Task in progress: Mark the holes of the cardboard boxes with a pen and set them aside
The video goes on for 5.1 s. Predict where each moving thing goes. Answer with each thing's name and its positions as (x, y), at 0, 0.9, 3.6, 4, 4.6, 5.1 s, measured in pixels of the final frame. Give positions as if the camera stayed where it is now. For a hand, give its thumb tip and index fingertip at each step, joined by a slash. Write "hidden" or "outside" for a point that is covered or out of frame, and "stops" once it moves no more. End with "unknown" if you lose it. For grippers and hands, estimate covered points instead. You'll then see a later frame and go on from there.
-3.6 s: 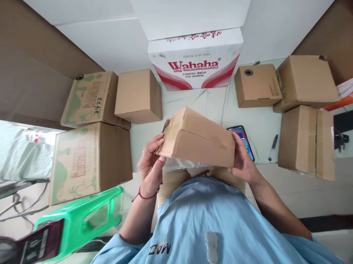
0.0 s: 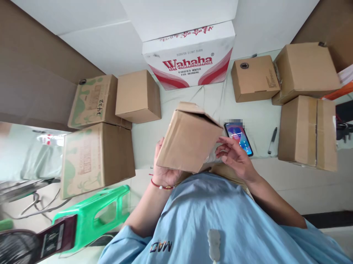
taped brown cardboard box with a corner hole: (189, 138) hidden (174, 150) (181, 147) (184, 149) (185, 150)
pen with black grip: (272, 140) (272, 140) hidden (277, 132) (294, 132) (237, 121)
right hand: (221, 156)/(219, 140) (213, 148)/(210, 138) (244, 149)/(237, 138) (260, 140)/(268, 136) (276, 131)/(272, 126) (219, 122)/(216, 122)

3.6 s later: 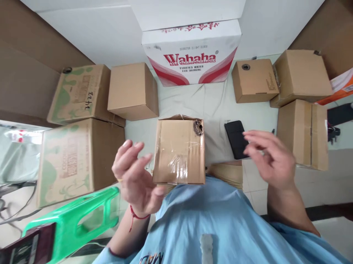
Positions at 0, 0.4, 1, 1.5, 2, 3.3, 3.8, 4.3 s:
taped brown cardboard box with a corner hole: (180, 150) (186, 147) (189, 149) (189, 151) (190, 150) (171, 149) hidden hidden
pen with black grip: hidden (274, 133) (292, 132) (232, 118) (185, 113) hidden (263, 139) (269, 137)
left hand: (176, 191)/(164, 158) (201, 184)/(203, 154) (214, 181)/(210, 153) (215, 181)/(211, 153) (214, 182)/(211, 154) (190, 184)/(191, 159) unknown
right hand: (249, 150)/(243, 139) (259, 141)/(265, 137) (277, 133)/(273, 128) (230, 121)/(226, 122) (204, 118)/(202, 123) unknown

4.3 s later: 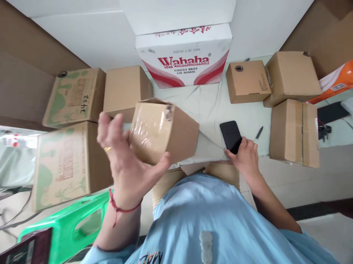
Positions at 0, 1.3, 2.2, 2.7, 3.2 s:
taped brown cardboard box with a corner hole: hidden (175, 121) (156, 126) (163, 126) (143, 133)
black smartphone: (231, 137) (210, 150) (234, 136) stops
right hand: (227, 149)/(241, 138) (203, 167)/(226, 136) (228, 146)/(241, 131) (190, 145)/(191, 123) (169, 161)/(170, 137)

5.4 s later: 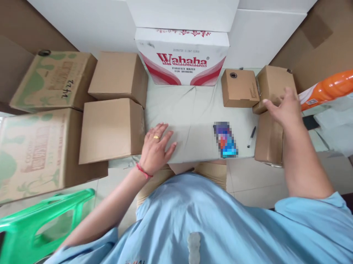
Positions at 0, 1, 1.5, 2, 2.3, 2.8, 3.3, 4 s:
oblong brown cardboard box with a corner hole: (274, 87) (274, 87) (273, 86) (272, 86) (269, 87) (273, 84) (288, 68) (179, 151)
left hand: (174, 141)/(173, 133) (175, 144)/(175, 138) (175, 144)/(175, 138) (175, 144)/(175, 138) (175, 144)/(176, 137) (175, 144)/(176, 138) (161, 142)/(152, 132) (158, 164)/(162, 163)

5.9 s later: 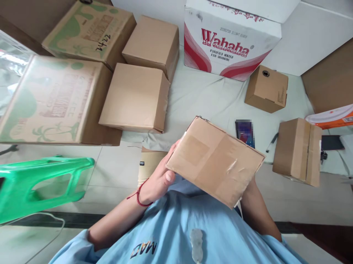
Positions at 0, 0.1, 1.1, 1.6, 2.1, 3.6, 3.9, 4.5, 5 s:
oblong brown cardboard box with a corner hole: (215, 161) (210, 156) (208, 144) (190, 140) (194, 131) (215, 137) (209, 134) (209, 136) (220, 138)
left hand: (171, 173)/(190, 147) (166, 161)/(186, 146) (186, 151)/(188, 144) unknown

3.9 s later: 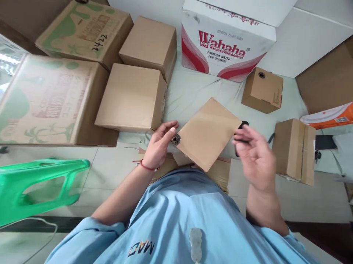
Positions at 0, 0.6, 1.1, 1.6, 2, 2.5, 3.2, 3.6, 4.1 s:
oblong brown cardboard box with a corner hole: (207, 134) (207, 136) (218, 139) (221, 137) (220, 139) stops
pen with black grip: (271, 138) (271, 138) (268, 138) (306, 90) (230, 96) (224, 96) (230, 93) (221, 99) (223, 100)
left hand: (177, 128)/(177, 124) (190, 154)/(179, 139) (191, 147)/(191, 134) (207, 143)/(214, 140) (205, 145)/(213, 140) (204, 144)/(212, 140) (204, 145)/(214, 140) (204, 144)/(212, 141) (203, 145)/(215, 139)
right hand: (239, 145)/(244, 126) (255, 132)/(248, 137) (261, 136)/(264, 135) (273, 91)/(265, 101) (204, 110)/(206, 112) (203, 112)/(206, 116) (207, 109)/(211, 113) (201, 110)/(201, 112) (201, 110)/(202, 113)

